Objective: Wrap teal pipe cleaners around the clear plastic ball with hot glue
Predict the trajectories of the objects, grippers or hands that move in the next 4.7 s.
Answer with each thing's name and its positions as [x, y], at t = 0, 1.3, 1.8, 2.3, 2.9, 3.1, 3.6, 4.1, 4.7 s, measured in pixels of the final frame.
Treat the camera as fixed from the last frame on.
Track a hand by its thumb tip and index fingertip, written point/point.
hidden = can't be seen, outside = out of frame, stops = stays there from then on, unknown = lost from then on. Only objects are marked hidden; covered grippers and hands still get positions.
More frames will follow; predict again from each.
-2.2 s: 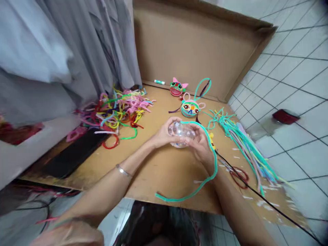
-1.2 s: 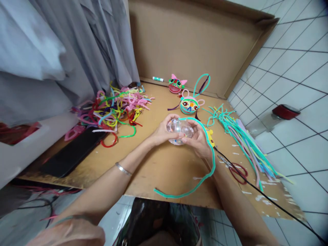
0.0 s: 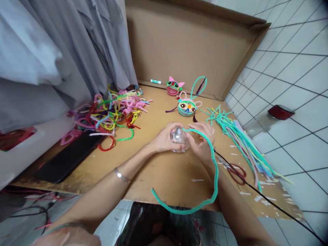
clear plastic ball: [179, 139] [178, 136] [175, 132] [172, 128] [174, 131] stops
teal pipe cleaner strand: [216, 191] [203, 181] [205, 162] [201, 157] [205, 165] [207, 166] stops
yellow hot glue gun: [208, 138] [208, 138] [202, 133] [200, 119] stops
left hand: [184, 147]/[183, 129] [183, 142]/[178, 125] [180, 135]/[173, 121] [176, 132]/[170, 118] [177, 135]/[173, 120] stops
right hand: [187, 133]/[186, 130] [205, 127]/[202, 119] [196, 136]/[206, 140] [197, 123]/[205, 122] [197, 128]/[203, 123] [198, 129]/[204, 123] [199, 130]/[204, 124] stops

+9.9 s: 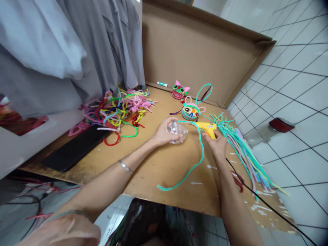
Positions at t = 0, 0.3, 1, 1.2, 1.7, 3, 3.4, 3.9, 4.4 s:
clear plastic ball: [177, 132] [180, 135] [183, 141] stops
teal pipe cleaner strand: [201, 161] [207, 171] [202, 184] [203, 185] [201, 188] [196, 192] [194, 194] stops
yellow hot glue gun: [208, 128] [201, 135] [205, 136] stops
left hand: [181, 137]/[178, 122] [184, 140]/[180, 124] [187, 148]/[185, 131] [187, 147]/[185, 131] [188, 147]/[186, 131] [186, 146]/[185, 131] stops
right hand: [202, 133]/[206, 135] [201, 140]/[208, 140] [200, 136]/[195, 132] [197, 137]/[194, 133] [194, 138]/[190, 138] [190, 141]/[186, 141] stops

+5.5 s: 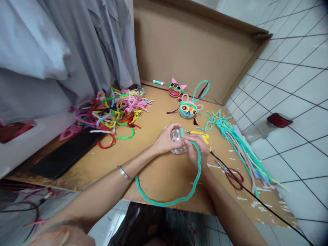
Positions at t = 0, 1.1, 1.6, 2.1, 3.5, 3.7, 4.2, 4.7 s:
left hand: [182, 143]/[181, 129] [184, 143]/[184, 132] [185, 144]/[184, 132] [184, 155]/[184, 132] [185, 150]/[183, 132] stops
right hand: [186, 141]/[181, 139] [187, 140]/[183, 139] [187, 140]/[183, 138] [187, 139]/[184, 138] [188, 138]/[185, 136] [189, 137]/[187, 136] [189, 138]/[186, 136] [193, 136]/[185, 137]

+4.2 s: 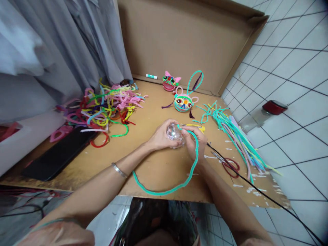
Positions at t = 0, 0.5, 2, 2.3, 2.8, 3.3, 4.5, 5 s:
clear plastic ball: [175, 135] [175, 135] [173, 130] [174, 130] [173, 131] [173, 131] [172, 132] [170, 131]
teal pipe cleaner strand: [186, 183] [185, 181] [190, 161] [191, 161] [191, 161] [191, 161] [194, 165] [188, 166]
left hand: [180, 143]/[177, 126] [179, 143]/[176, 126] [175, 130]/[169, 118] [176, 129]/[170, 118] [175, 125]/[170, 119] [175, 123]/[170, 119] [178, 134]/[172, 120] [176, 132]/[169, 120]
right hand: [183, 131]/[180, 129] [187, 128]/[180, 130] [176, 132]/[181, 122] [176, 132]/[181, 122] [177, 132]/[181, 122] [176, 133]/[182, 124] [180, 131]/[181, 125] [179, 130]/[178, 127]

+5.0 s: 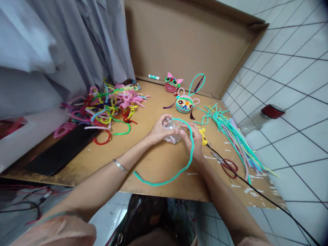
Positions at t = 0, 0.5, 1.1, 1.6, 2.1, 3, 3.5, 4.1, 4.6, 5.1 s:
yellow hot glue gun: [202, 133] [198, 129] [203, 123] [208, 117] [202, 121] stops
right hand: [181, 131]/[179, 128] [196, 129]/[204, 135] [201, 127]/[206, 128] [203, 122]/[209, 123] [198, 126]/[203, 127] [195, 128]/[201, 127] [196, 128]/[203, 126] [197, 129]/[204, 127] stops

